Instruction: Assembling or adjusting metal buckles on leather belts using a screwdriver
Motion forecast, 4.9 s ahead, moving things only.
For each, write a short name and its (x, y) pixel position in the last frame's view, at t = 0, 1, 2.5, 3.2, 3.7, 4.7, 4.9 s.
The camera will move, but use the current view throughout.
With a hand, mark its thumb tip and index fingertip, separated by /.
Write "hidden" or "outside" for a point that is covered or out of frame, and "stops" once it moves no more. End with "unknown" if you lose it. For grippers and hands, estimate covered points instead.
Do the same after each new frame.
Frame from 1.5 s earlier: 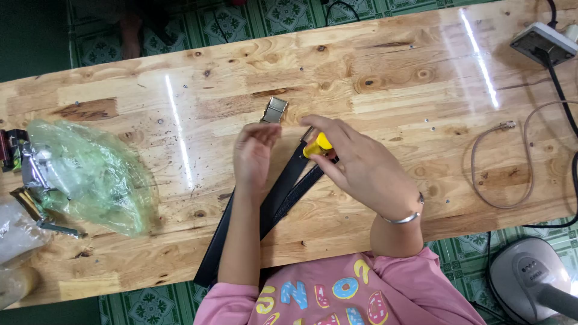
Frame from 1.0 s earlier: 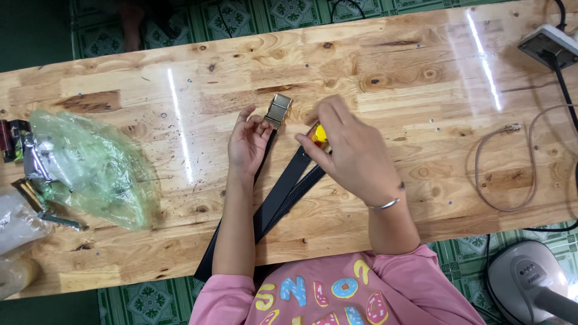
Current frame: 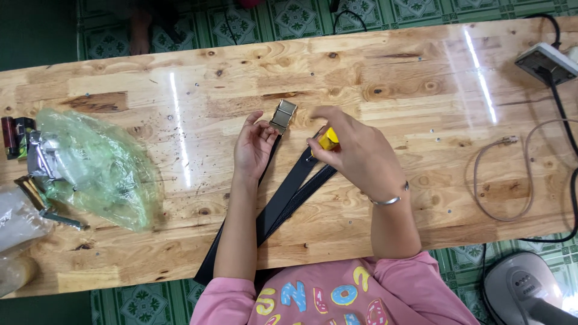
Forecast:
yellow and red screwdriver: (327, 140) (327, 156) (376, 132) (362, 142) (364, 144) (415, 122) (412, 124)
black clamp buckle: hidden hidden (341, 158) (341, 158) (341, 158) (351, 152) (353, 149)
narrow black leather belt strap: (294, 200) (294, 200) (294, 200) (294, 200) (294, 200) (328, 168) (329, 167)
black belt with silver pin buckle: (288, 187) (288, 187) (288, 187) (288, 187) (288, 187) (317, 141) (319, 141)
left hand: (258, 126)/(260, 114) (261, 129)/(254, 135) (262, 130)/(258, 134) (254, 131)/(253, 130) (258, 130)/(261, 125) (342, 168)/(331, 151) (345, 165)/(332, 150)
right hand: (313, 144)/(316, 119) (327, 170)/(321, 147) (359, 130)/(385, 118) (351, 142)/(366, 132) (353, 147)/(367, 141) (427, 108)/(425, 105) (431, 108)/(424, 109)

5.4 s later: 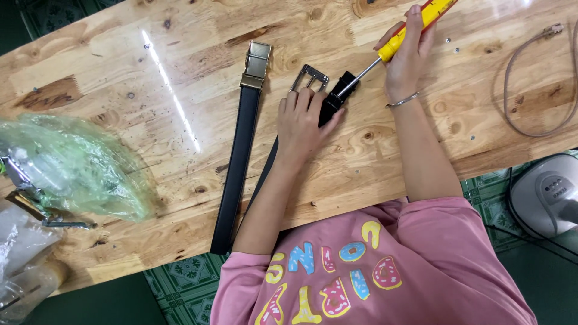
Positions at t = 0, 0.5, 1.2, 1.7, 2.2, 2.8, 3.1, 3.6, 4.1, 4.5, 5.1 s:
yellow and red screwdriver: (399, 41) (398, 39) (397, 44) (399, 47) (399, 44) (396, 48) (388, 57) (412, 43) (403, 44) (408, 44) (417, 48)
narrow black leather belt strap: (326, 111) (329, 110) (329, 112) (328, 114) (326, 116) (324, 117) (324, 118) (311, 125) (323, 120) (332, 115) (329, 119)
black belt with silver pin buckle: (308, 84) (307, 85) (279, 152) (274, 158) (267, 164) (261, 165) (259, 164) (304, 95) stops
left hand: (342, 107)/(323, 96) (342, 107)/(328, 92) (342, 105)/(325, 95) (343, 108)/(327, 97) (343, 111)/(327, 98) (340, 111)/(325, 96) (342, 115)/(326, 99) (327, 112)/(318, 83) (335, 117)/(335, 108) (329, 118)/(325, 119) (337, 118)/(332, 104)
right hand: (417, 9)/(408, 18) (403, 15)/(404, 18) (414, 7)/outside (410, 16)/(418, 19) (410, 13)/(419, 13) (411, 12)/(415, 17) (404, 16)/(404, 16) (435, 8)/(428, 10) (419, 10)/(423, 10) (426, 10)/(429, 12) (443, 12)/(442, 11)

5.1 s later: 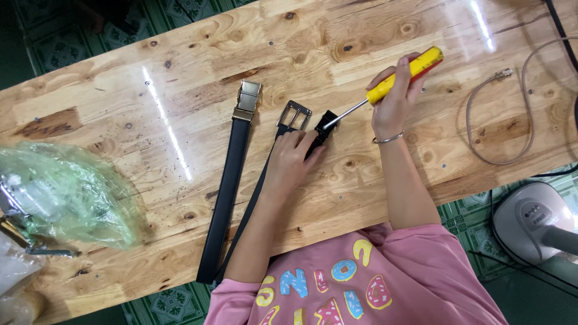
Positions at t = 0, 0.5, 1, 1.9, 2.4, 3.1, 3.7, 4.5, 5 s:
yellow and red screwdriver: (387, 87) (367, 131) (363, 138) (363, 130) (365, 132) (368, 132) (395, 113) (336, 130) (340, 129)
black clamp buckle: (325, 125) (325, 126) (327, 125) (327, 123) (327, 124) (331, 120) (348, 87) stops
narrow black leather belt strap: (312, 147) (312, 148) (313, 148) (310, 151) (310, 149) (316, 146) (285, 184) stops
black belt with silver pin buckle: (284, 130) (284, 130) (284, 130) (284, 130) (284, 130) (284, 130) (284, 130) (259, 181) (257, 181)
left hand: (321, 146)/(315, 134) (322, 147)/(313, 139) (324, 146)/(317, 136) (325, 146)/(310, 145) (325, 147)/(306, 140) (328, 141)/(313, 133) (292, 137)/(288, 121) (284, 154)/(278, 125) (283, 153)/(278, 125)
right hand: (405, 59)/(405, 58) (354, 124)/(371, 115) (342, 130)/(358, 125) (346, 125)/(364, 116) (349, 124)/(373, 118) (350, 125)/(370, 117) (405, 101)/(400, 84) (350, 115)/(360, 100) (343, 123)/(355, 110)

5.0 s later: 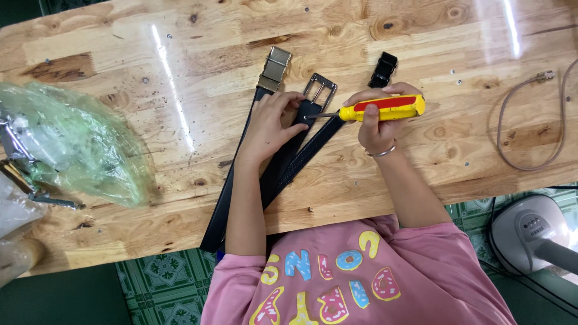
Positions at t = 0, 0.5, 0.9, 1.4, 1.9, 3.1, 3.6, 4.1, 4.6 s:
yellow and red screwdriver: (372, 110) (355, 125) (317, 93) (301, 86) (299, 102) (318, 114) (324, 111) (313, 103) (319, 103)
black belt with silver pin buckle: (288, 151) (285, 154) (280, 159) (280, 153) (279, 155) (322, 78) (321, 77) (284, 155) (310, 86)
left hand: (305, 129)/(305, 99) (305, 128)/(304, 98) (305, 127)/(302, 95) (305, 126)/(302, 95) (307, 123)/(302, 95) (324, 107)/(327, 112) (335, 110)/(333, 73) (319, 119)/(329, 109) (328, 109)/(335, 102)
right hand: (377, 104)/(391, 91) (338, 129)/(358, 106) (297, 107)/(310, 87) (301, 97)/(285, 61) (301, 114)/(282, 87) (308, 130)/(300, 102) (320, 127)/(301, 104) (318, 114)/(290, 101) (306, 119)/(305, 95)

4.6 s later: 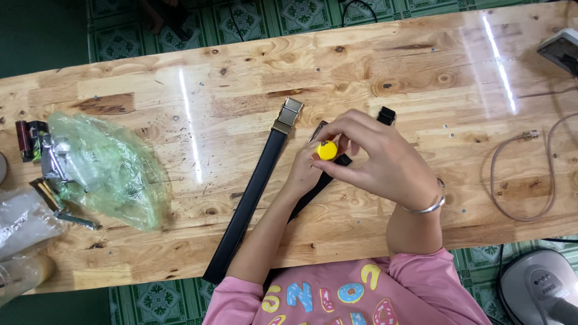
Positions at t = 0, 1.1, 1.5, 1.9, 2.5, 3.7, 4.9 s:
black belt with silver pin buckle: (319, 134) (293, 189) stops
left hand: (334, 153)/(340, 147) (236, 120)/(244, 116) (237, 120)/(244, 117) (239, 119)/(245, 116) (239, 120)/(245, 116) (316, 162)/(310, 154) (315, 165)/(312, 155)
right hand: (315, 162)/(316, 143) (321, 158)/(312, 147) (324, 152)/(313, 143) (318, 158)/(316, 138) (312, 167)/(306, 140) (316, 167)/(303, 149) (318, 157)/(313, 130)

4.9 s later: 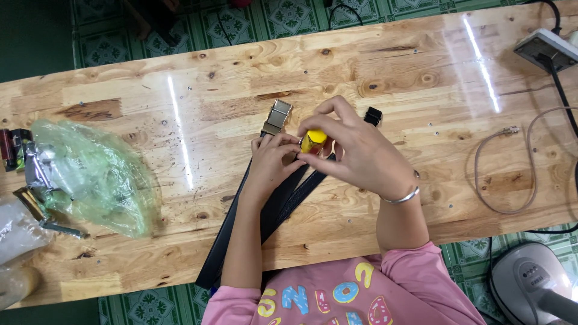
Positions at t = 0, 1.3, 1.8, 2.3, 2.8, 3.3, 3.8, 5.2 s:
yellow and red screwdriver: (313, 143) (319, 145) (344, 144) (362, 151) (371, 148) (389, 146) (376, 164) (348, 139)
left hand: (304, 166)/(301, 157) (306, 164)/(303, 159) (305, 163)/(300, 161) (306, 162)/(296, 163) (300, 162)/(301, 161) (303, 164)/(296, 165) (303, 160)/(299, 150) (284, 149)/(289, 150)
right hand: (305, 157)/(298, 131) (305, 157)/(310, 137) (339, 158)/(353, 123) (353, 158)/(389, 126) (362, 156)/(402, 117) (386, 150)/(414, 123) (365, 156)/(379, 139) (336, 148)/(337, 131)

